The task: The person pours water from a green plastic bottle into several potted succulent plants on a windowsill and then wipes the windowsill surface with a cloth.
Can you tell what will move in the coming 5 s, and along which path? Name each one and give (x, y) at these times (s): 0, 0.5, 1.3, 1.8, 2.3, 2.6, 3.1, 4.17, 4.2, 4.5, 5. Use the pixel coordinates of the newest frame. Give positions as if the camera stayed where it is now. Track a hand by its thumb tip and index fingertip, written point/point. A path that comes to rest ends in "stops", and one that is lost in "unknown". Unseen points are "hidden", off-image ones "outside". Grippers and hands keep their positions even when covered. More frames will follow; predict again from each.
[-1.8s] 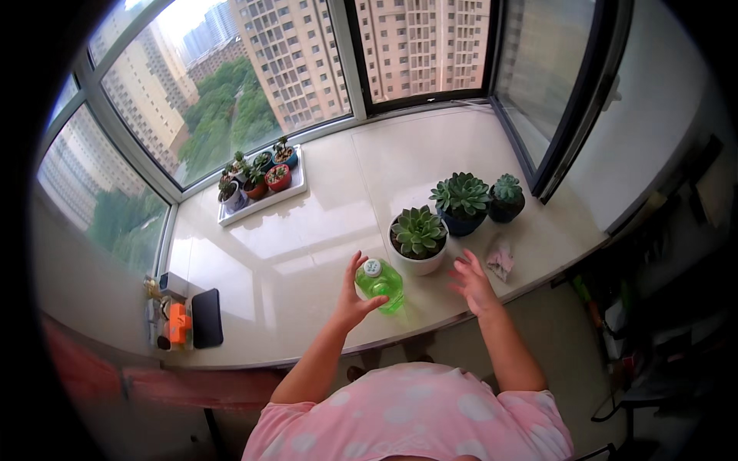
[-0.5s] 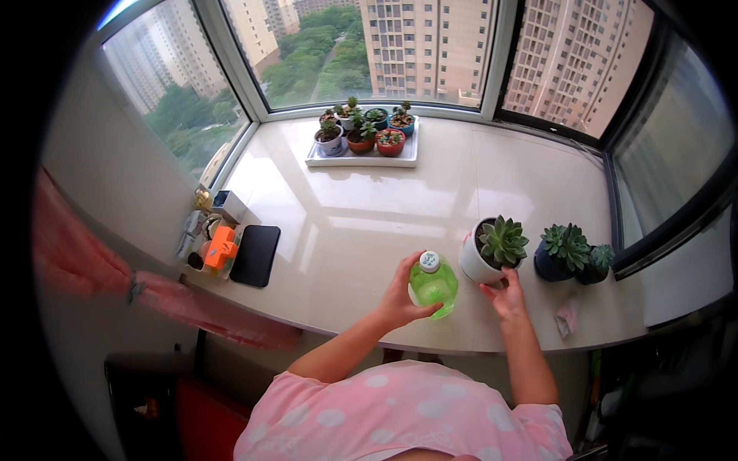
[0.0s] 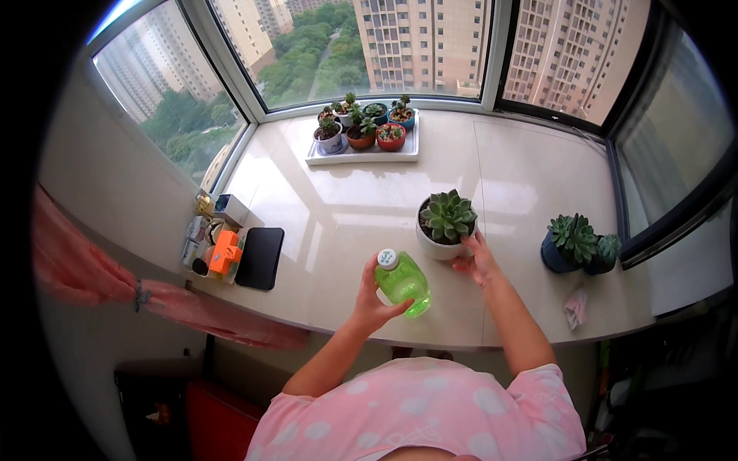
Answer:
green plastic bottle: (402, 282) (456, 285) (508, 297) (517, 301) (516, 298) (519, 296) (526, 298) (520, 299) (520, 298) (517, 293) (514, 289)
left hand: (411, 303)/(383, 255) (459, 307)/(444, 251) (491, 294)/(496, 251) (441, 222)/(442, 216) (421, 224)/(420, 212) (428, 239)/(420, 213) (439, 242)/(425, 210) (450, 242)/(434, 199) (451, 241)/(434, 198) (453, 237)/(432, 195) (441, 234)/(419, 199)
right hand: (464, 237)/(469, 224) (454, 315)/(477, 268) (493, 315)/(530, 270) (505, 310)/(540, 279) (505, 305)/(539, 275) (510, 303)/(541, 276) (522, 301)/(551, 282) (512, 304)/(549, 286) (512, 304)/(548, 285) (505, 299)/(542, 275) (505, 300)/(537, 268)

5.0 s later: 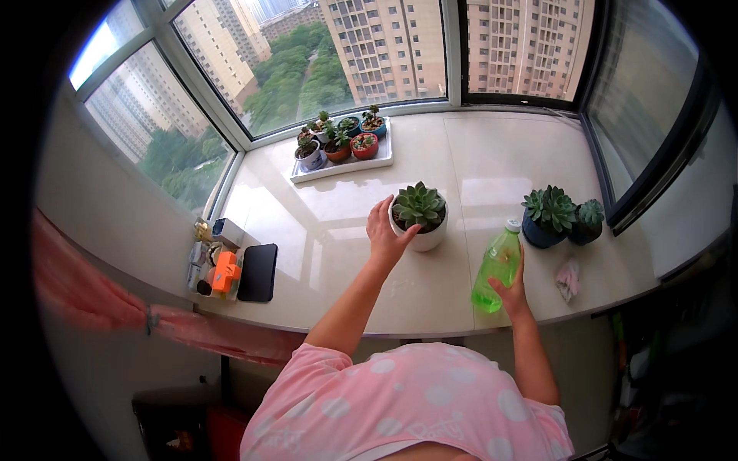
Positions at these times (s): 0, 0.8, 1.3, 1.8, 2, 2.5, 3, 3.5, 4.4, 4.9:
green plastic bottle: (497, 270) (500, 266) (506, 258) (498, 256) (496, 261) (487, 270) (473, 274) (473, 282) (468, 281) (460, 280)
left hand: (418, 228)/(391, 197) (395, 217)/(380, 203) (482, 277)/(480, 247) (495, 269)/(496, 244) (496, 272)/(502, 247) (483, 267)/(506, 262) (465, 269)/(495, 265) (469, 277)/(496, 275) (462, 277)/(492, 273) (455, 277)/(484, 274)
right hand: (489, 281)/(519, 245) (494, 276)/(521, 241) (508, 268)/(526, 234) (500, 265)/(524, 239) (489, 280)/(523, 242) (487, 277)/(511, 240) (468, 284)/(488, 238) (470, 292)/(486, 245) (468, 291)/(483, 243) (459, 291)/(472, 242)

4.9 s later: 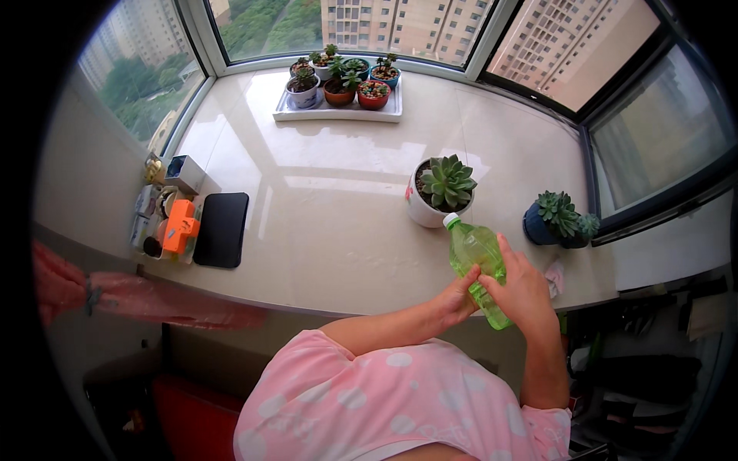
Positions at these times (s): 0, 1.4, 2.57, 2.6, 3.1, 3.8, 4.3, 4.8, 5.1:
green plastic bottle: (480, 269) (494, 275) (506, 263) (506, 263) (505, 263) (503, 265) (502, 260) (503, 250) (511, 257)
large succulent in white pot: (441, 191) (441, 191) (441, 191) (441, 191) (441, 191) (441, 191) (441, 191) (441, 191) (421, 188)
left hand: (475, 264)/(492, 263) (490, 270)/(506, 270) (503, 258)/(516, 259) (504, 257)/(517, 259) (503, 258)/(517, 260) (502, 260)/(513, 260) (501, 257)/(509, 251) (469, 231)/(461, 199) (400, 196)/(386, 179)
right hand: (484, 282)/(505, 234) (498, 287)/(522, 244) (511, 275)/(535, 234) (511, 275)/(535, 234) (511, 275)/(535, 234) (509, 276)/(533, 235) (504, 274)/(530, 234) (497, 269)/(523, 238) (506, 274)/(528, 248)

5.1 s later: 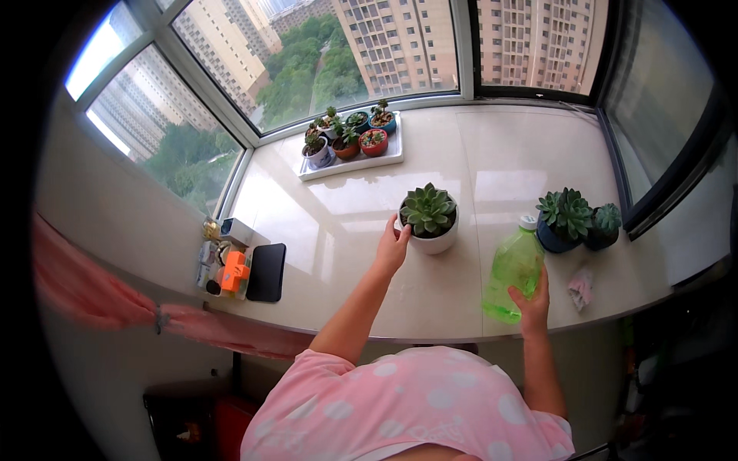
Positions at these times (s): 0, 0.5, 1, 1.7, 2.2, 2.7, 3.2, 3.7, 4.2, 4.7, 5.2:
green plastic bottle: (514, 272) (524, 285) (514, 293) (503, 288) (504, 261) (506, 257) (506, 255) (507, 257) (514, 245) (505, 257) (513, 266)
left hand: (408, 230)/(395, 216) (401, 218)/(408, 203) (390, 178)/(389, 168) (450, 231)/(436, 199) (445, 220)/(439, 206) unknown
right hand: (509, 290)/(535, 258) (519, 302)/(543, 273) (508, 314)/(536, 280) (503, 307)/(527, 269) (507, 277)/(519, 234) (511, 274)/(522, 231) (511, 273)/(520, 230) (514, 275)/(521, 232) (520, 262)/(529, 218) (509, 276)/(527, 233) (515, 284)/(535, 243)

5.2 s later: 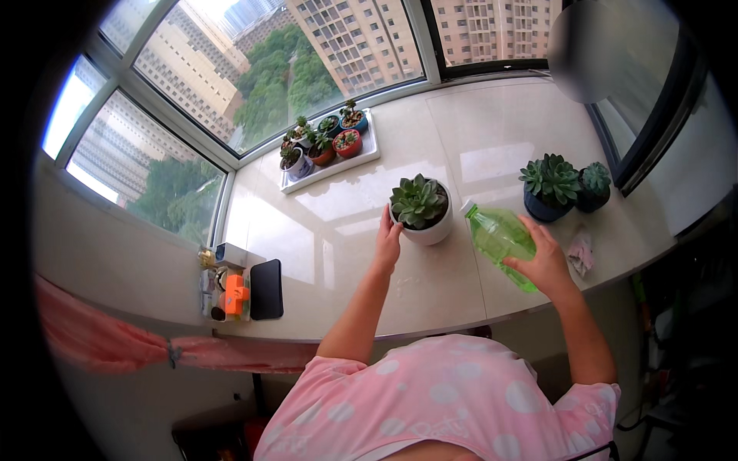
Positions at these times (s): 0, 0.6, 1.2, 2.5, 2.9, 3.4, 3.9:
green plastic bottle: (504, 243) (503, 251) (496, 242) (504, 235) (514, 228) (504, 240) (508, 235)
large succulent in white pot: (421, 210) (426, 206) (429, 206) (437, 205) stops
left hand: (400, 223)/(388, 203) (424, 208)/(399, 174) (440, 213)/(408, 179) (429, 204)/(408, 186) unknown
right hand: (509, 261)/(523, 215) (508, 270)/(523, 224) (502, 258)/(514, 213) (512, 251)/(519, 206) (523, 244)/(530, 202) (516, 258)/(522, 213) (520, 254)/(525, 209)

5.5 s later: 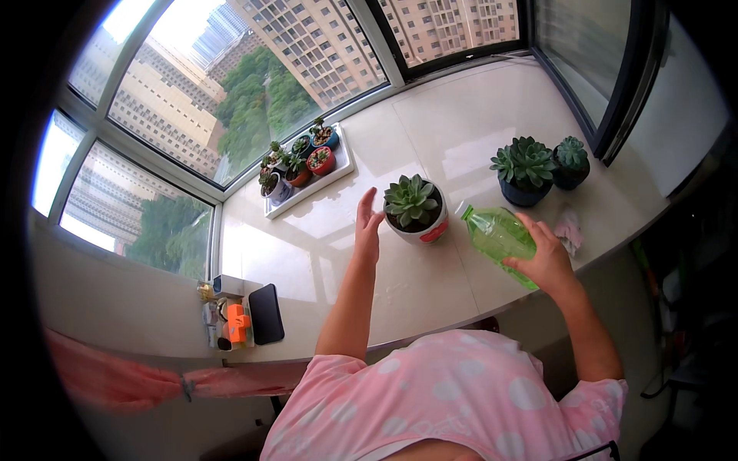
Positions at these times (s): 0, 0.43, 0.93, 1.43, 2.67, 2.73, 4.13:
green plastic bottle: (503, 242) (500, 244) (494, 235) (496, 234) (493, 232) (492, 232) (476, 238)
left hand: (383, 216)/(371, 189) (437, 214)/(419, 179) (427, 200)/(416, 181) (426, 197)/(419, 180) (426, 196)/(419, 179) (426, 196)/(419, 179) (394, 195)/(393, 183)
right hand: (510, 262)/(522, 213) (509, 264)/(518, 215) (506, 255)/(511, 208) (509, 252)/(513, 205) (511, 250)/(509, 204) (510, 251)/(507, 205) (495, 256)/(487, 211)

